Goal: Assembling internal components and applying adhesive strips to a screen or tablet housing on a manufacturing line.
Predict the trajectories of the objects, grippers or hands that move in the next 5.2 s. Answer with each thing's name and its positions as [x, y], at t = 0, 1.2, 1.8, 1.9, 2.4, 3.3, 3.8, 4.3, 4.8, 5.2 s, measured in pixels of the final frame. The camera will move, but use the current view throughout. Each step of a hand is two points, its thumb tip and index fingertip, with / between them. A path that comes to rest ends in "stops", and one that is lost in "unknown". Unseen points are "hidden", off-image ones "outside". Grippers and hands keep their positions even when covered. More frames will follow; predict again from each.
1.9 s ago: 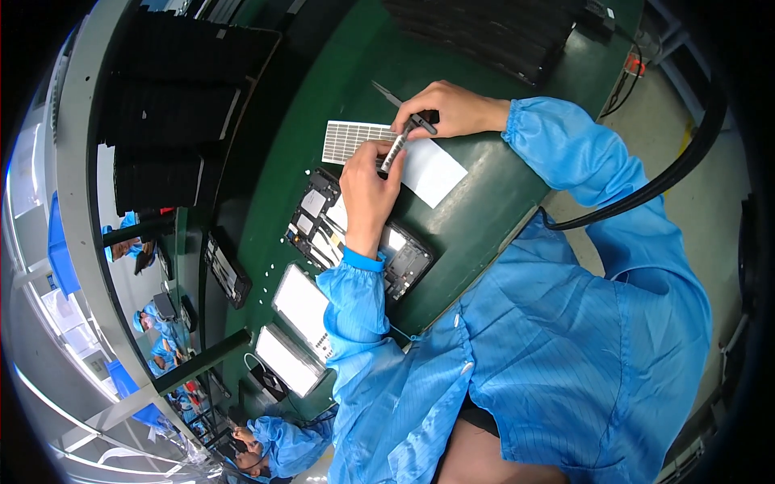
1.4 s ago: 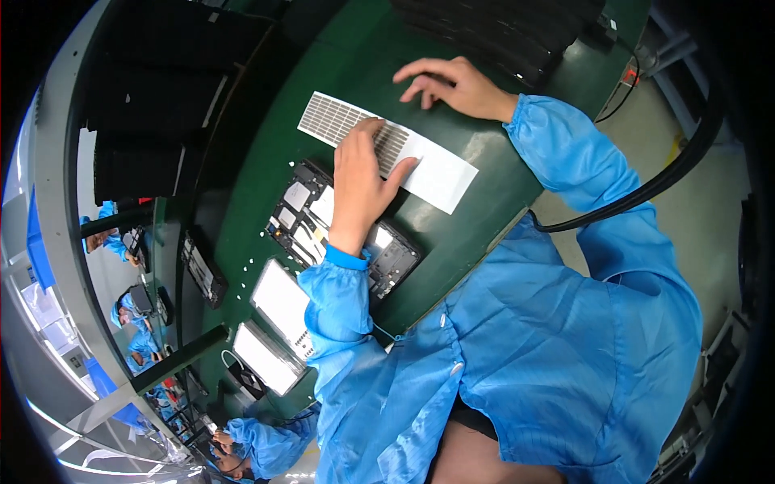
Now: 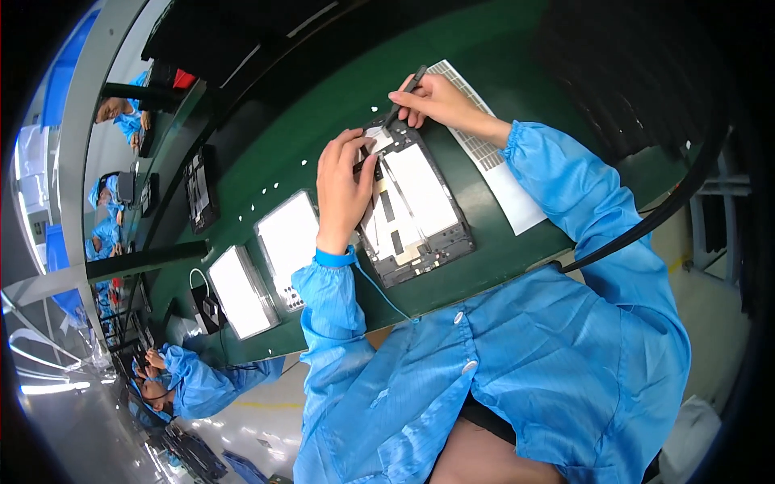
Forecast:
black tweezers: [406, 94] [314, 217] [306, 283] [292, 272] [285, 230] [277, 218] [387, 84] [415, 104] [414, 106] [406, 105]
small round wired component: hidden hidden hidden [311, 288] [296, 262] [283, 245] [359, 131] [397, 134] stops
left hand: [375, 157]/[371, 145] [326, 277]/[323, 274] [306, 299]/[301, 297] [304, 298]/[299, 296] [302, 265]/[295, 266] [288, 248]/[281, 244] [352, 137]/[346, 132] [393, 141]/[388, 137] stops
right hand: [393, 97]/[400, 104] [319, 227]/[311, 228] [327, 275]/[316, 283] [323, 272]/[310, 278] [294, 259]/[285, 243] [279, 242]/[273, 228] [360, 122]/[364, 101] [400, 128]/[398, 107] [400, 136]/[397, 109] [399, 140]/[394, 110]

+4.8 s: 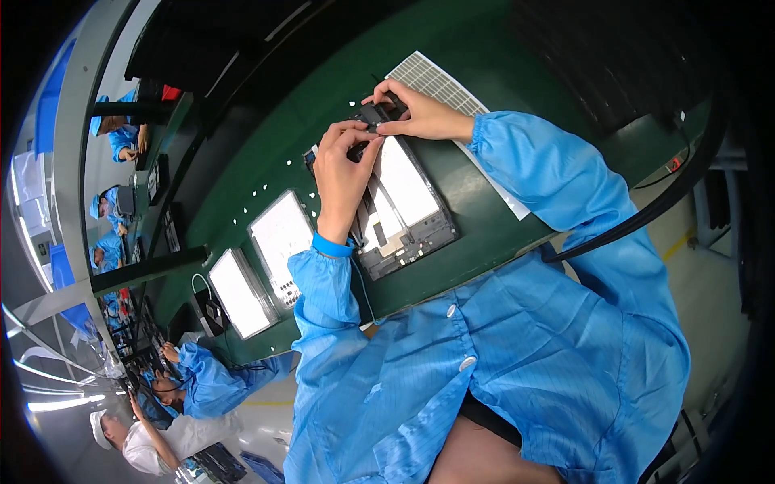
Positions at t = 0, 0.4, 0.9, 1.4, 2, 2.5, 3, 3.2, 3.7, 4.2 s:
black tweezers: [392, 97] [384, 96] [423, 143] [457, 98] [491, 54] [518, 99] [516, 78] [427, 81] [344, 118] [363, 88]
open tablet housing: [387, 194] [387, 194] [377, 187] [291, 85] [256, 127] stops
open tablet housing: hidden hidden hidden [378, 186] [378, 186] [378, 186] [378, 186] [386, 186] [389, 198] [388, 194]
left hand: [376, 140]/[370, 136] [375, 138]/[369, 136] [357, 200]/[315, 184] [358, 222]/[350, 193] [472, 185]/[484, 158] [480, 178]/[490, 151] [386, 144]/[396, 112] [328, 154]/[327, 133] [333, 182]/[320, 160] [332, 181]/[329, 162]
right hand: [381, 128]/[375, 101] [380, 132]/[373, 102] [409, 176]/[412, 148] [296, 62]/[301, 41] [477, 61]/[475, 67] [509, 110]/[504, 108] [509, 76]/[496, 79] [411, 93]/[407, 96] [332, 127]/[344, 130] [347, 99]/[350, 96]

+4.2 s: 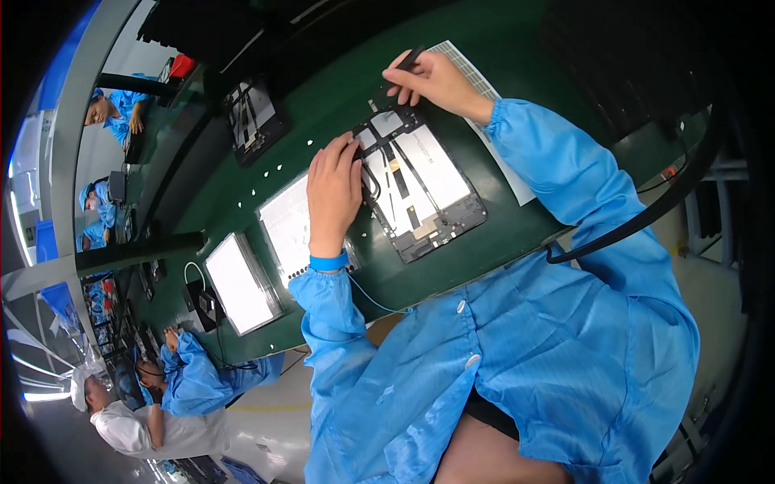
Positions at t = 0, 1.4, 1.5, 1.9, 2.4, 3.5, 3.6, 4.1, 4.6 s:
black tweezers: [401, 73] [536, 78] [528, 98] [522, 101] [410, 84] [404, 92] [373, 151] [330, 258] [312, 222]
left hand: [358, 163]/[357, 144] [457, 152]/[463, 135] [489, 159]/[499, 138] [492, 160]/[502, 140] [394, 142]/[393, 132] [408, 188]/[400, 160] [385, 238]/[379, 219] [331, 284]/[328, 282] [327, 263]/[316, 257]
right hand: [385, 80]/[385, 80] [519, 81]/[513, 82] [522, 97]/[518, 96] [516, 101]/[514, 102] [401, 87]/[407, 93] [383, 105]/[372, 104] [359, 164]/[345, 164] [352, 249]/[344, 256] [329, 243]/[320, 236]

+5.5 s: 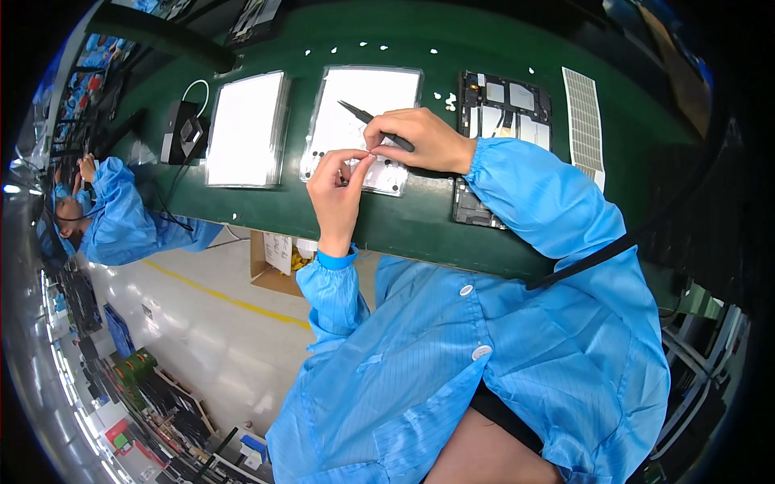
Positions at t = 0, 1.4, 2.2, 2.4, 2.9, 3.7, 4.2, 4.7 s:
black tweezers: [375, 125] [577, 101] [544, 93] [541, 94] [573, 117] hidden hidden hidden
open tablet housing: [503, 148] [503, 148] [503, 148] [503, 148] [503, 148] outside outside outside
small round wired component: [371, 154] [545, 94] [522, 110] [521, 110] hidden hidden hidden hidden
left hand: [369, 159]/[365, 155] [535, 95]/[538, 90] [521, 117]/[519, 109] [520, 114]/[518, 108] [512, 118]/[505, 84] [542, 200]/[540, 215] [541, 212]/[543, 223] [546, 209]/[543, 222]
right hand: [379, 154]/[373, 140] [555, 95]/[557, 87] [523, 109]/[532, 87] [521, 111]/[531, 89] [546, 133]/[560, 121] outside unknown

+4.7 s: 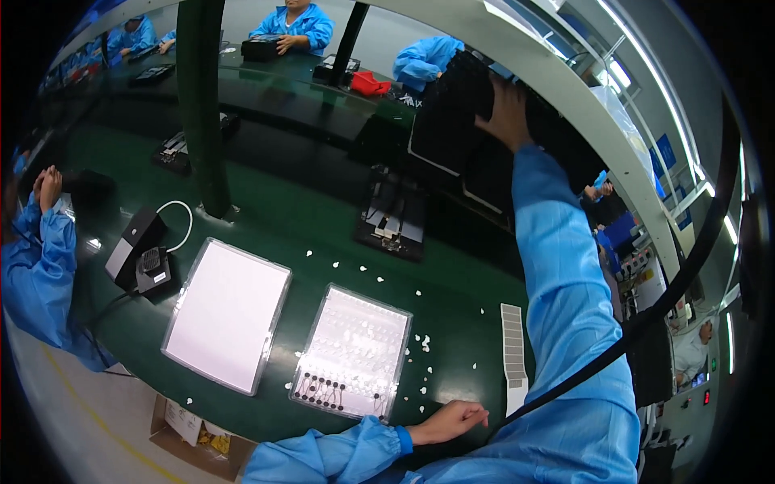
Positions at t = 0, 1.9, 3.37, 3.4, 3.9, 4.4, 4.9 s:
black tweezers: hidden hidden [532, 361] [538, 362] [519, 301] [496, 300] [565, 341]
stack of tablet housings: [458, 106] [391, 351] [481, 384] stops
left hand: [487, 415]/[481, 423] [381, 368]/[378, 363] [509, 400]/[509, 384] [515, 399]/[515, 384] [467, 340]/[475, 307] [469, 342]/[476, 323] [499, 345]/[503, 336]
right hand: [474, 116]/[490, 74] [542, 347]/[537, 338] [533, 361]/[526, 360] [538, 360]/[530, 358] [516, 303]/[503, 304] [496, 296]/[485, 305] [558, 338]/[549, 334]

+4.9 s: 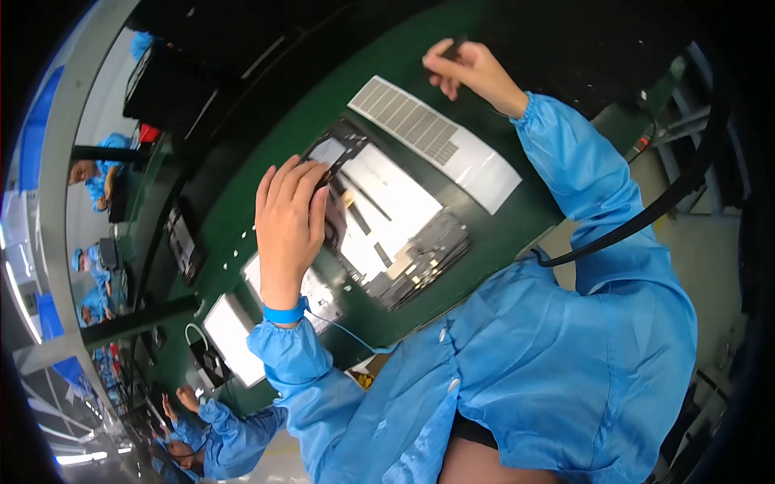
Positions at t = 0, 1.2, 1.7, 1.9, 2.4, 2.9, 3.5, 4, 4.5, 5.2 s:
black tweezers: [449, 52] [350, 95] [342, 103] [341, 102] [291, 191] [308, 321] [266, 286] [277, 284] [258, 281] [259, 278]
left hand: [325, 187]/[326, 170] [323, 163]/[320, 156] [328, 163]/[329, 154] [334, 165]/[336, 154] [335, 305]/[326, 300] [307, 341]/[303, 340] [302, 309]/[294, 310] [295, 313]/[287, 310] [293, 311]/[287, 312] [301, 310]/[297, 311]
right hand: [427, 64]/[422, 68] [338, 95]/[348, 105] [326, 108]/[341, 114] [329, 105]/[336, 109] [290, 214]/[281, 215] [318, 312]/[311, 322] [288, 305]/[271, 294] [296, 301]/[281, 294] [278, 305]/[264, 293] [277, 297]/[261, 288]

